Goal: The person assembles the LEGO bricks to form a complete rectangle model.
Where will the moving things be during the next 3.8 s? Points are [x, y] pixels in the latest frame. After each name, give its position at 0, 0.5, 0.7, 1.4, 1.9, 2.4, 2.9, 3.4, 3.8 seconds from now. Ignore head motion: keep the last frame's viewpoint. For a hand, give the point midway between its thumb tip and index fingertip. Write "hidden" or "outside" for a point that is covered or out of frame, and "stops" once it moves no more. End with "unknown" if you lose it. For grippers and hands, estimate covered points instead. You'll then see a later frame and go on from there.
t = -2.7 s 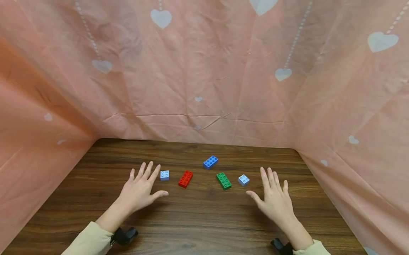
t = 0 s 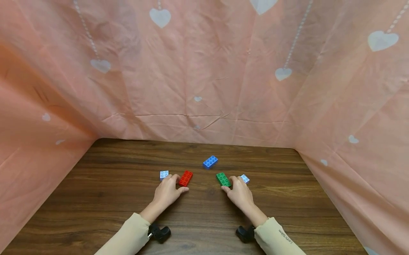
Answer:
red 2x4 LEGO brick: [186, 178] [186, 178] [186, 178] [186, 182] [186, 187] [189, 193] [190, 197] [194, 201] [194, 201]
green 2x4 LEGO brick: [223, 180] [223, 180] [223, 180] [222, 186] [221, 191] [220, 195] [217, 199] [214, 203] [214, 203]
left hand: [188, 185] [188, 184] [188, 183] [186, 187] [185, 190] [187, 194] [189, 197] [192, 200] [193, 200]
right hand: [229, 183] [228, 184] [227, 184] [228, 189] [227, 194] [227, 198] [224, 201] [221, 204] [220, 204]

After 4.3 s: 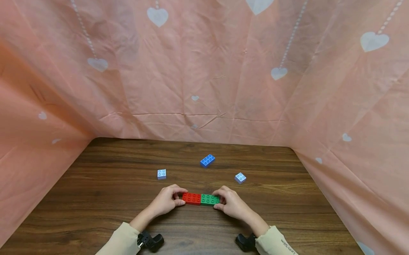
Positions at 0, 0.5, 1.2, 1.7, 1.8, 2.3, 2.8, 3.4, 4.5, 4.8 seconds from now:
right hand: [216, 201] [216, 200] [216, 200] [216, 200] [216, 200] [217, 199] [224, 190] [224, 173] [221, 159] [218, 158]

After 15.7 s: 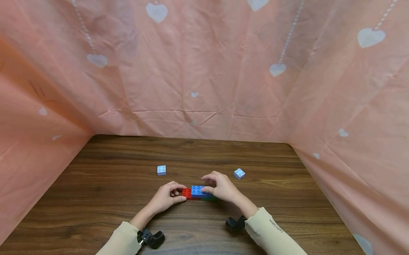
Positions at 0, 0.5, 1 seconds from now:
right hand: [205, 184] [218, 182] [230, 182]

